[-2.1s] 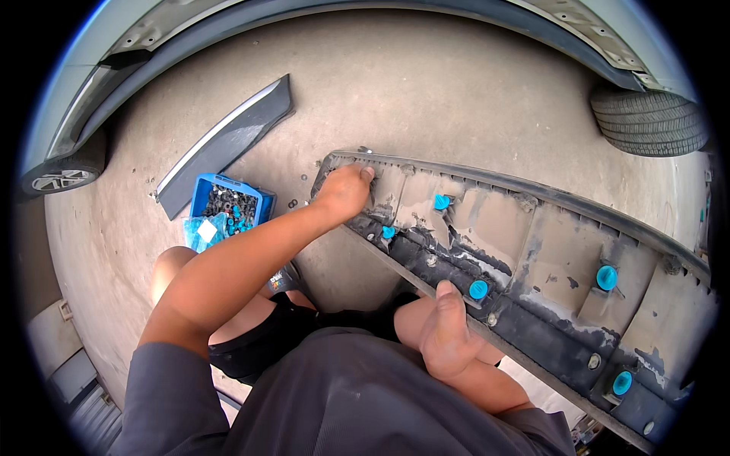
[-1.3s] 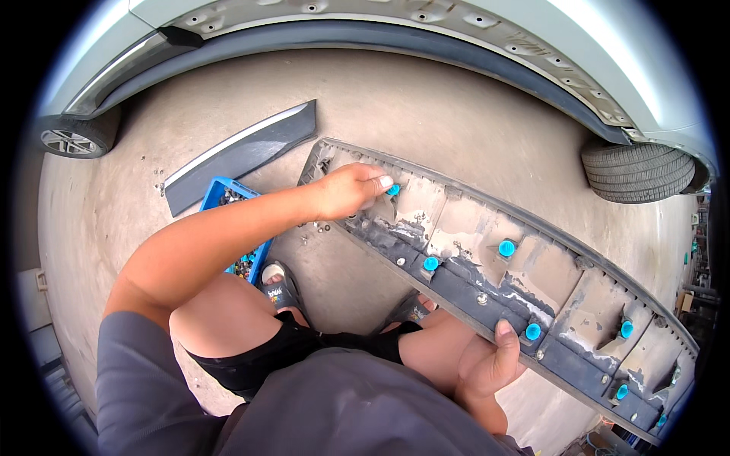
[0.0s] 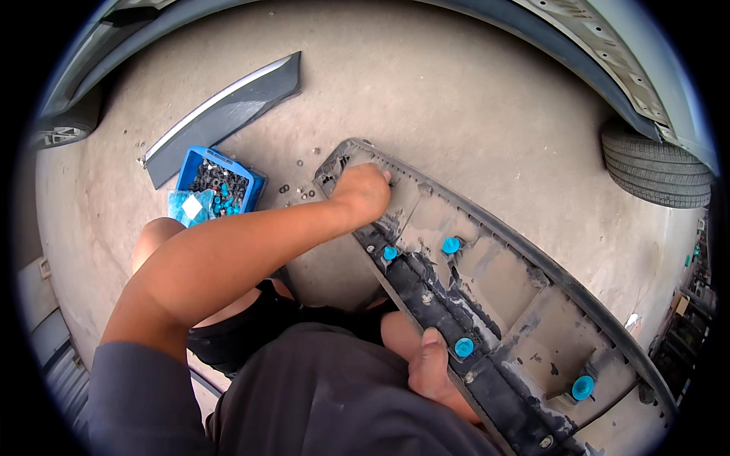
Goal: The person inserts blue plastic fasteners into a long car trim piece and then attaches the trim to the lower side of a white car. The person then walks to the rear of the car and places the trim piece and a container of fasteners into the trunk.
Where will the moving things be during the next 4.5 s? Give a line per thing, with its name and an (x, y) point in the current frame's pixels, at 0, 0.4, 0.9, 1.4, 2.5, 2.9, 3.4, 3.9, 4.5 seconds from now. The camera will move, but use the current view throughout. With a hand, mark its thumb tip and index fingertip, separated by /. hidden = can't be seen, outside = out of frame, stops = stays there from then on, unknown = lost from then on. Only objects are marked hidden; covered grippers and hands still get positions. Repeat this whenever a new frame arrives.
long dusty car trim panel: (502, 319) (496, 306) (553, 343) (410, 283) (332, 222) (339, 232) (340, 228) (373, 243) (426, 316)
blue plastic fastener: hidden hidden (475, 221) (380, 255) (365, 253) (370, 257) (372, 255) (386, 246) (435, 270)
left hand: (386, 173)/(374, 185) (381, 162)/(368, 174) (471, 169)/(457, 163) (326, 117)/(332, 125) (322, 150)/(316, 140) (323, 157)/(336, 149) (329, 154)/(325, 144) (341, 145)/(328, 132) (353, 160)/(338, 149)
right hand: (432, 333)/(431, 310) (433, 321)/(460, 292) (517, 382)/(545, 365) (428, 375)/(445, 363) (377, 258)/(364, 243) (381, 265)/(368, 247) (378, 264)/(371, 246) (393, 255)/(401, 249) (435, 283)/(451, 284)

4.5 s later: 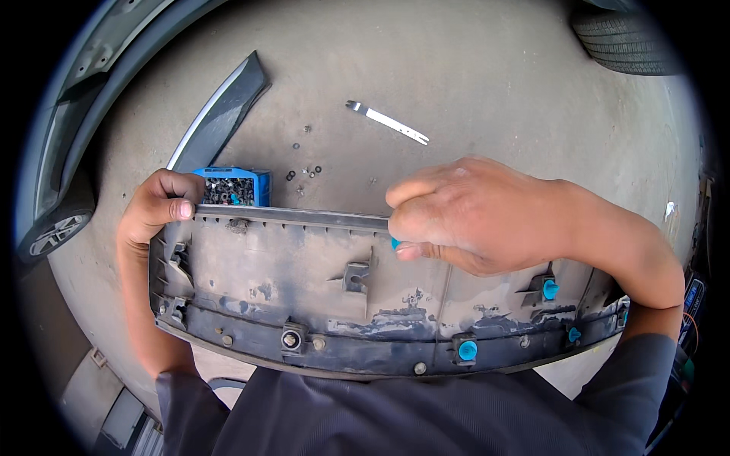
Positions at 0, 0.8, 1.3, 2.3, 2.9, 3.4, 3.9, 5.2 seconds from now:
long dusty car trim panel: (439, 302) (419, 328) (311, 373) (290, 346) (253, 346) (306, 427) outside (489, 371)
blue plastic fastener: (396, 243) (363, 300) (313, 329) (316, 311) (246, 313) (265, 369) (315, 396) (379, 340)
blue plastic fastener: hidden hidden hidden hidden hidden (45, 322) hidden (144, 306)
left hand: (191, 212)/(183, 219) (180, 232)/(174, 233) (182, 257)/(186, 249) (189, 249)/(184, 247) (165, 228)/(162, 241) (43, 322)/(51, 309) (114, 367)/(104, 340) (152, 313)/(140, 302)
right hand: (411, 258)/(431, 239) (369, 312)/(400, 281) (309, 341)/(334, 325) (325, 318)/(312, 303) (277, 321)/(271, 240) (277, 366)/(246, 264) (369, 390)/(328, 267) (456, 324)/(417, 232)

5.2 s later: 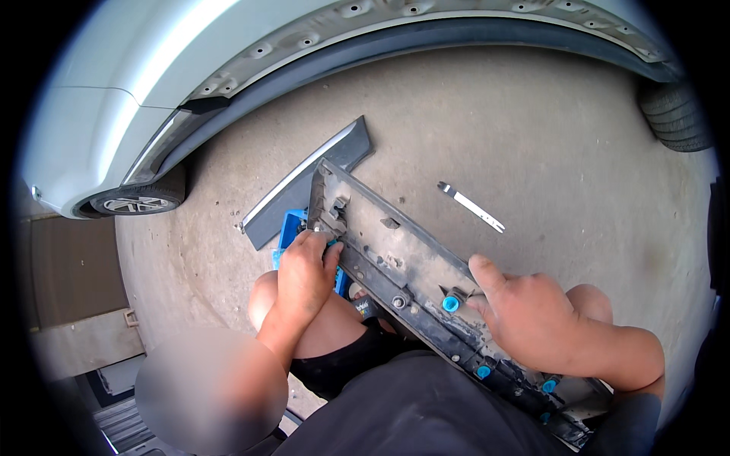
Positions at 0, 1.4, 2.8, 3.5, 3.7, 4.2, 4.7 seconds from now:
long dusty car trim panel: (485, 342) (466, 358) (500, 354) (490, 347) (476, 341) (457, 342) (466, 344)
blue plastic fastener: (451, 303) (431, 314) (474, 304) (474, 302) (463, 300) (435, 296) (441, 294)
blue plastic fastener: (332, 243) hidden hidden hidden (411, 273) (356, 252) (366, 248)
left hand: (336, 248)/(330, 240) (329, 256)/(319, 258) (431, 274)/(426, 275) (433, 273)/(429, 277) (412, 267)/(409, 267) (306, 273)/(311, 265) (311, 262)/(310, 258)
right hand: (481, 310)/(483, 268) (457, 314)/(446, 281) (477, 299)/(477, 288) (471, 291)/(476, 286) (473, 294)/(478, 287) (452, 292)/(455, 271) (459, 292)/(461, 268)

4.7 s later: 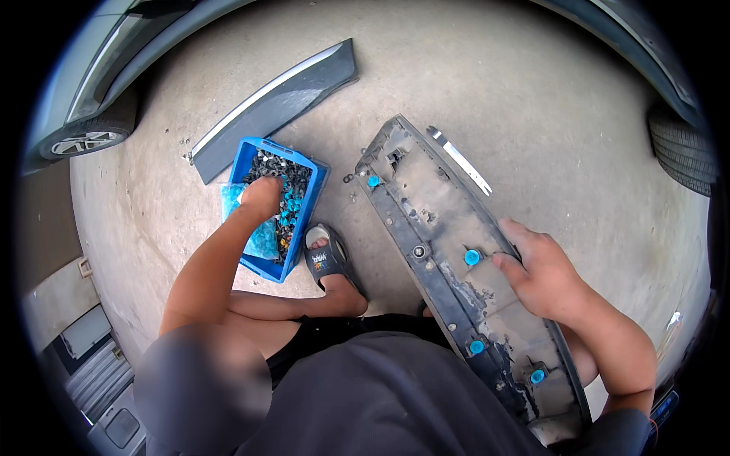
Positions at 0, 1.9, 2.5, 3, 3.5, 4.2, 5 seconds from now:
blue plastic fastener: (472, 258) (470, 247) (474, 256) (474, 262) (474, 265) (476, 261) (445, 240)
left hand: (276, 196)/(275, 190) (411, 155)/(404, 157) (431, 185)/(424, 190) (435, 201)/(427, 207) (433, 209)/(425, 213) (433, 200)/(428, 205) (342, 160)/(322, 157)
right hand: (500, 258)/(500, 227) (510, 251)/(507, 225) (504, 251)/(503, 244) (494, 250)/(494, 245) (492, 255)/(492, 249) (492, 248)/(492, 245) (485, 257)/(475, 228)

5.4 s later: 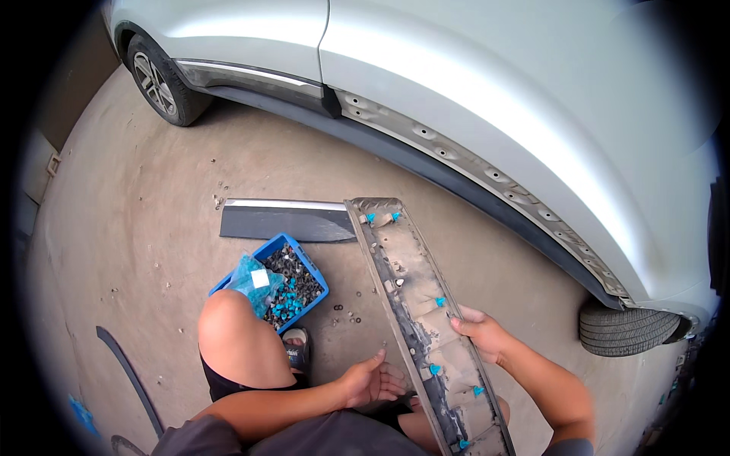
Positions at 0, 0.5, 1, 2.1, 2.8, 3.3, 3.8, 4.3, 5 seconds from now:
long dusty car trim panel: (451, 359) (431, 349) (473, 373) (556, 270) (520, 216) (474, 199) (466, 188) (487, 193) (573, 252)
blue plastic fastener: (440, 302) (409, 294) (423, 277) (490, 223) hidden hidden hidden hidden hidden
blue plastic fastener: (370, 217) (320, 222) (368, 224) (432, 225) hidden hidden hidden hidden hidden
blue plastic fastener: (395, 215) (348, 205) (394, 209) (450, 212) hidden hidden hidden hidden hidden
left hand: (385, 354)/(401, 376) (459, 313)/(489, 335) (471, 310)/(462, 319) (492, 256)/(493, 248) (492, 205)/(493, 200) (482, 199)/(477, 190) (484, 184)/(479, 182) (496, 187)/(493, 194) (512, 199)/(517, 197)
right hand: (452, 320)/(438, 312) (451, 307)/(460, 291) outside/(498, 443) (593, 296)/(589, 287) (605, 262)/(594, 256) (597, 271)/(587, 258) (589, 250)/(571, 232) (602, 262)/(586, 246) (604, 322)/(599, 319)

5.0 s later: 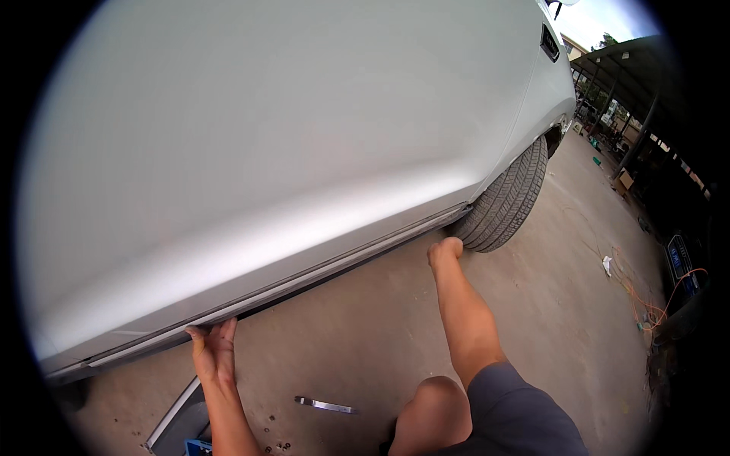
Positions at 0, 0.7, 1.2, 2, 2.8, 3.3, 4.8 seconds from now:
long dusty car trim panel: (308, 277) (241, 303) (214, 326) (165, 336) (175, 331) (174, 324) (280, 269)
left hand: (186, 328)/(201, 308) (167, 336)/(181, 326) (179, 355)/(180, 348) (137, 376)/(150, 393) (133, 384)/(142, 378) (136, 385)/(151, 368) (295, 393)/(279, 379)
right hand: (450, 248)/(445, 248) (420, 215)/(419, 217) (255, 364)/(258, 358) (177, 423)/(172, 415) outside (148, 447)/(149, 437) (289, 435)/(294, 434)

